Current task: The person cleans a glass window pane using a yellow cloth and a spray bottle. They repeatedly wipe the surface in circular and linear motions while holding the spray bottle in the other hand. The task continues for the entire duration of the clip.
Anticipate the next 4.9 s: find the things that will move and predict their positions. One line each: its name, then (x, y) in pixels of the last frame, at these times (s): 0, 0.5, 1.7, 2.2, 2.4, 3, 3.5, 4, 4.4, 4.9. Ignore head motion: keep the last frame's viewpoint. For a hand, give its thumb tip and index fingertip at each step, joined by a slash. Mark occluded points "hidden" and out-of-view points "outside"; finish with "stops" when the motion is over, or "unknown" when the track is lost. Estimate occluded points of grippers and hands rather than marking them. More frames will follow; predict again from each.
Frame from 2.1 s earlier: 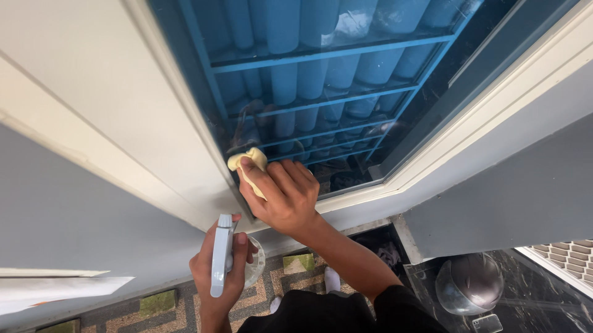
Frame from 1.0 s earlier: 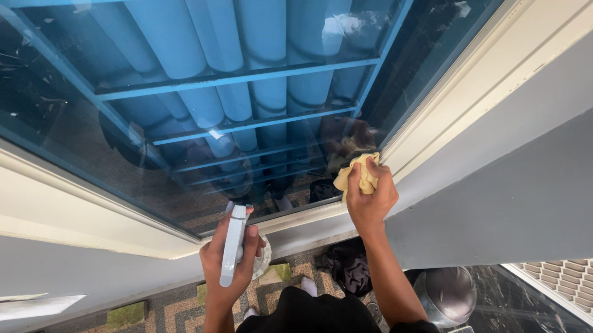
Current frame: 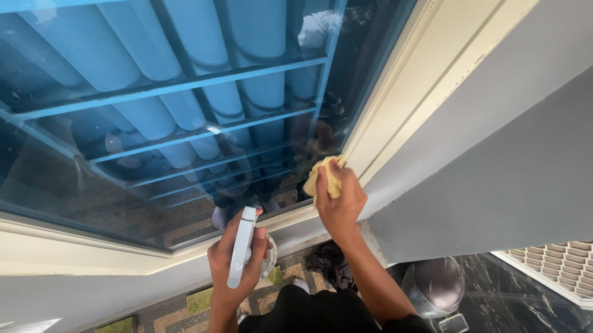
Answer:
yellow cloth: (324, 177) (315, 157) (323, 176) (300, 166) (288, 172) (235, 195) (170, 207) (116, 215) (199, 208) (295, 175)
clear spray bottle with grey trigger head: (248, 249) (253, 247) (256, 249) (246, 254) (235, 261) (142, 320) outside outside (140, 307) (222, 265)
left hand: (262, 228)/(257, 209) (265, 226)/(257, 206) (269, 229)/(261, 209) (256, 232)/(248, 214) (247, 239)/(240, 219) (159, 289)/(152, 267) (96, 311)/(90, 288) (105, 302)/(101, 279) (160, 280)/(155, 257) (238, 243)/(233, 222)
right hand: (319, 168)/(331, 165) (305, 147)/(320, 144) (316, 169)/(329, 167) (286, 159)/(302, 160) (274, 168)/(288, 167) (226, 185)/(240, 183) (156, 197)/(170, 196) (109, 213)/(111, 208) (192, 201)/(200, 199) (289, 165)/(302, 161)

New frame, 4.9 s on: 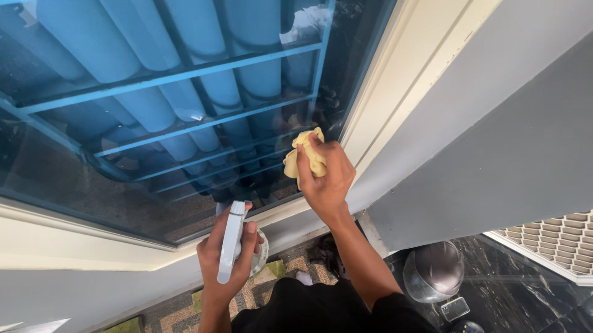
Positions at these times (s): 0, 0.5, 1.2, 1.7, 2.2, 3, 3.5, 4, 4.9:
yellow cloth: (305, 154) (350, 117) (311, 157) (233, 170) (142, 192) (216, 183) (305, 169) (322, 160) (282, 188)
clear spray bottle with grey trigger head: (238, 244) (266, 228) (249, 236) (175, 270) (116, 306) (134, 306) (200, 276) (232, 259) (193, 282)
left hand: (252, 223)/(247, 204) (278, 209)/(269, 190) (263, 216)/(255, 196) (191, 246)/(183, 225) (136, 277)/(126, 254) (152, 276)/(143, 255) (215, 253)/(208, 232) (245, 237)/(236, 216) (209, 258)/(197, 235)
right hand: (298, 145)/(311, 141) (344, 105)/(359, 101) (300, 148)/(314, 145) (217, 162)/(232, 156) (126, 189)/(137, 185) (208, 174)/(218, 166) (302, 158)/(313, 154) (319, 149)/(333, 145) (275, 178)/(288, 174)

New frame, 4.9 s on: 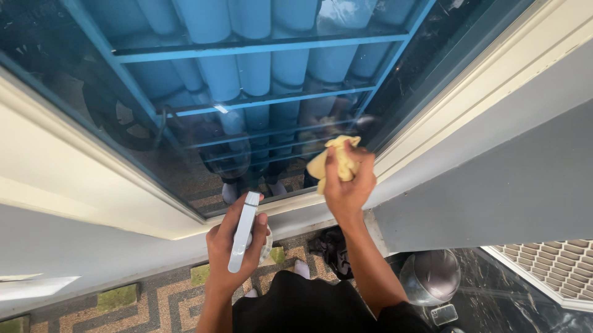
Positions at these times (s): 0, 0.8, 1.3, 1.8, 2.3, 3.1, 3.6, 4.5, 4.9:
yellow cloth: (335, 161) (225, 167) (220, 175) (299, 168) (360, 155) (362, 141) (361, 146) (302, 141) (217, 146)
clear spray bottle with grey trigger head: (248, 235) (177, 250) (185, 247) (239, 233) (295, 216) (292, 213) (275, 219) (201, 233) (162, 246)
left hand: (263, 216)/(255, 194) (196, 228)/(187, 206) (201, 224)/(196, 204) (254, 214)/(251, 195) (310, 198)/(305, 179) (304, 195)/(298, 178) (288, 202)/(281, 182) (218, 212)/(208, 190) (180, 224)/(170, 202)
right hand: (330, 151)/(344, 149) (211, 159)/(222, 157) (215, 171)/(222, 166) (294, 161)/(308, 160) (359, 146)/(370, 144) (357, 131)/(370, 130) (357, 135)/(370, 133) (291, 128)/(304, 128) (202, 137)/(215, 130)

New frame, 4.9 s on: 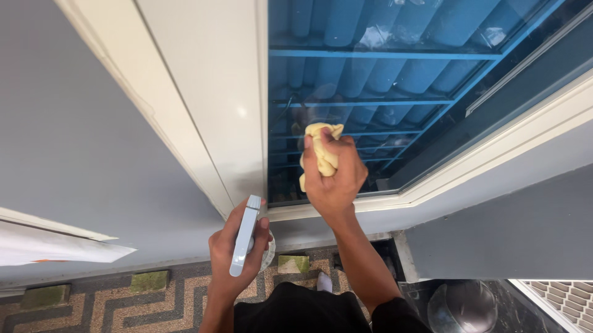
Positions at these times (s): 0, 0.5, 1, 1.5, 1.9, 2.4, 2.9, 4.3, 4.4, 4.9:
yellow cloth: (321, 151) (292, 147) (391, 155) (430, 170) (444, 159) (445, 157) (403, 163) (280, 151) (289, 160) (374, 165)
clear spray bottle with grey trigger head: (250, 239) (240, 240) (270, 243) (326, 232) (349, 225) (333, 230) (302, 233) (235, 238) (239, 237) (267, 234)
left hand: (266, 220)/(260, 198) (255, 221)/(251, 201) (286, 224)/(282, 203) (342, 218)/(337, 197) (363, 211)/(358, 190) (346, 214)/(341, 195) (316, 217)/(311, 196) (251, 220)/(245, 199) (257, 220)/(250, 198) (285, 218)/(281, 198)
right hand: (307, 141)/(322, 136) (282, 141)/(296, 137) (389, 141)/(407, 142) (431, 160)/(443, 159) (445, 149)/(458, 146) (444, 147)/(459, 144) (397, 151)/(411, 152) (276, 149)/(280, 141) (284, 156)/(288, 149) (371, 157)/(383, 158)

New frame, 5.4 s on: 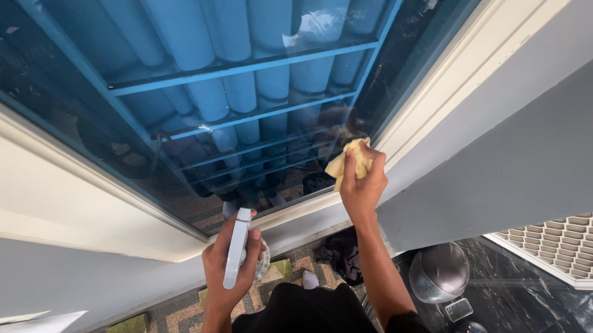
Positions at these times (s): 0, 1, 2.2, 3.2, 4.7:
yellow cloth: (350, 162) (352, 180) (331, 158) (305, 167) (223, 172)
clear spray bottle with grey trigger head: (242, 251) (273, 245) (191, 293) (214, 281) (202, 279)
left hand: (256, 230)/(251, 211) (285, 224)/(276, 206) (208, 269)/(197, 248) (229, 258)/(223, 238) (216, 254)/(209, 236)
right hand: (350, 151)/(361, 147) (347, 173)/(360, 171) (326, 146)/(339, 145) (301, 158)/(313, 159) (217, 168)/(219, 161)

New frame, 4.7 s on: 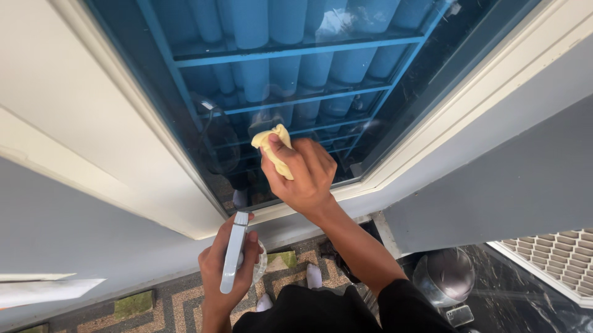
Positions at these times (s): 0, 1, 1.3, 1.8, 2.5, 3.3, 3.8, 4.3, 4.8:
yellow cloth: (273, 149) (401, 145) (349, 149) (229, 152) (266, 148) (405, 139) (388, 142) (289, 158) (233, 157)
clear spray bottle with grey trigger head: (240, 254) (275, 254) (254, 261) (198, 274) (199, 274) (282, 252) (279, 253) (228, 274) (189, 286)
left hand: (254, 232)/(248, 214) (288, 233)/(282, 214) (269, 240)/(262, 220) (214, 250)/(205, 229) (215, 249)/(210, 229) (296, 232)/(290, 213) (292, 233)/(287, 213) (242, 250)/(234, 230) (204, 260)/(195, 240)
right hand: (266, 146)/(273, 138) (398, 133)/(412, 131) (341, 140)/(356, 137) (214, 146)/(227, 139) (260, 141)/(268, 134) (401, 130)/(417, 125) (382, 132)/(397, 132) (278, 149)/(295, 145) (219, 152)/(230, 144)

